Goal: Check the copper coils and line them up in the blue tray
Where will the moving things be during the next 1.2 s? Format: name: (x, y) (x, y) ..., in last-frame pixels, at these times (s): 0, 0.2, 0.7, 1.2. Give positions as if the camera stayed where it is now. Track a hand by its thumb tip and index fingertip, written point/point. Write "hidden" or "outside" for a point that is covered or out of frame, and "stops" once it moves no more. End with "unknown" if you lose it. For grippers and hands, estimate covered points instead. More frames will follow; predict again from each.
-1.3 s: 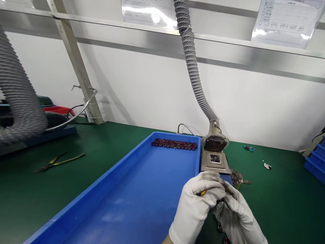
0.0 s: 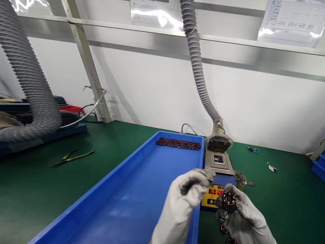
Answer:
black ring coil with copper windings: (230, 202) (231, 202) (227, 193) (229, 196)
left hand: (207, 189)/(211, 189) (218, 201)/(225, 194) (227, 193)/(228, 177) (224, 190)/(224, 181)
right hand: (238, 203)/(230, 187) (238, 201)/(229, 186) (227, 202)/(232, 202) (226, 200)/(232, 202)

